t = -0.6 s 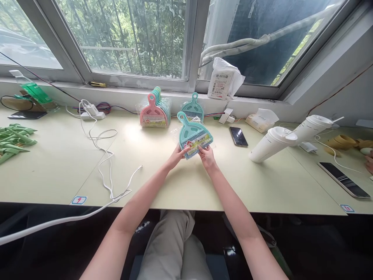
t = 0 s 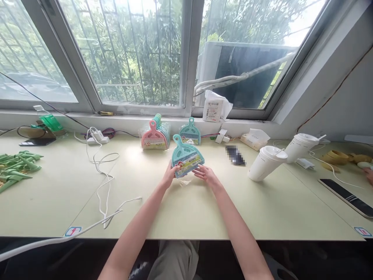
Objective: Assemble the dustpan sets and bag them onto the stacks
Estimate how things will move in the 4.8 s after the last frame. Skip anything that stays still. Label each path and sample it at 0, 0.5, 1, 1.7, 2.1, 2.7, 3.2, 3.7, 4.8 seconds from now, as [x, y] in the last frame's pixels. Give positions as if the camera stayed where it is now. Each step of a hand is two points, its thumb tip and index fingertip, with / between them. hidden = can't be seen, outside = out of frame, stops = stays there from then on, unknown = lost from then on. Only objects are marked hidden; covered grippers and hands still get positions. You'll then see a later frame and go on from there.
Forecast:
bagged teal dustpan set: [186, 158] [182, 161] [187, 165] [186, 157] [160, 145] [153, 138] stops
teal dustpan: [190, 133] [190, 133] [190, 133] [190, 133] [190, 133] [190, 133] [189, 134] [189, 146] [189, 165]
small teal brush with blue bristles: [190, 135] [190, 135] [190, 135] [190, 135] [190, 135] [190, 135] [189, 135] [188, 146] [189, 164]
colorful label card: [191, 141] [191, 141] [191, 141] [191, 141] [191, 141] [191, 141] [188, 141] [190, 156] [198, 183]
clear plastic bag: [190, 135] [190, 135] [190, 135] [190, 135] [190, 135] [190, 135] [189, 136] [188, 149] [186, 165]
left hand: [181, 166]/[179, 158] [176, 167]/[176, 163] [182, 171]/[182, 166] [173, 163]/[170, 158] [151, 153]/[150, 152] [147, 148]/[138, 142] [136, 144]/[126, 141] [173, 149]/[177, 149] [177, 165]/[184, 167]
right hand: [198, 166]/[196, 165] [199, 166]/[197, 164] [200, 166]/[201, 160] [196, 168]/[197, 165] [173, 154]/[174, 150] [164, 143]/[169, 134] [198, 138]/[201, 137] [201, 150]/[200, 148] [199, 168]/[200, 166]

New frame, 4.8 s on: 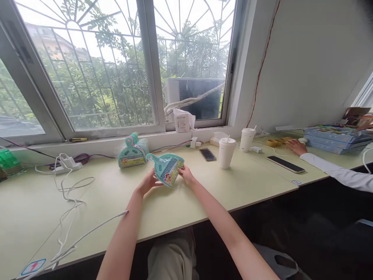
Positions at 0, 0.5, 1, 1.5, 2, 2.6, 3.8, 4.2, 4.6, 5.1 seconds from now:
teal dustpan: [168, 167] [179, 165] [173, 166] [167, 174] [178, 178] [168, 180] [163, 183] [185, 181] stops
small teal brush with blue bristles: [168, 167] [179, 164] [173, 167] [166, 173] [177, 178] [191, 167] [193, 174] [186, 179] stops
colorful label card: [173, 173] [182, 169] [177, 165] [210, 169] stops
clear plastic bag: [166, 169] [112, 171] [119, 182] stops
left hand: [156, 168]/[163, 170] [112, 184]/[105, 183] unknown
right hand: [177, 168]/[178, 166] [187, 167]/[189, 166] [181, 165]/[182, 165] [201, 161]/[189, 163] [178, 166]/[177, 168] [187, 159]/[184, 164] [188, 171]/[188, 166] [180, 176]/[178, 172] [174, 178]/[173, 174] [175, 179]/[174, 177]

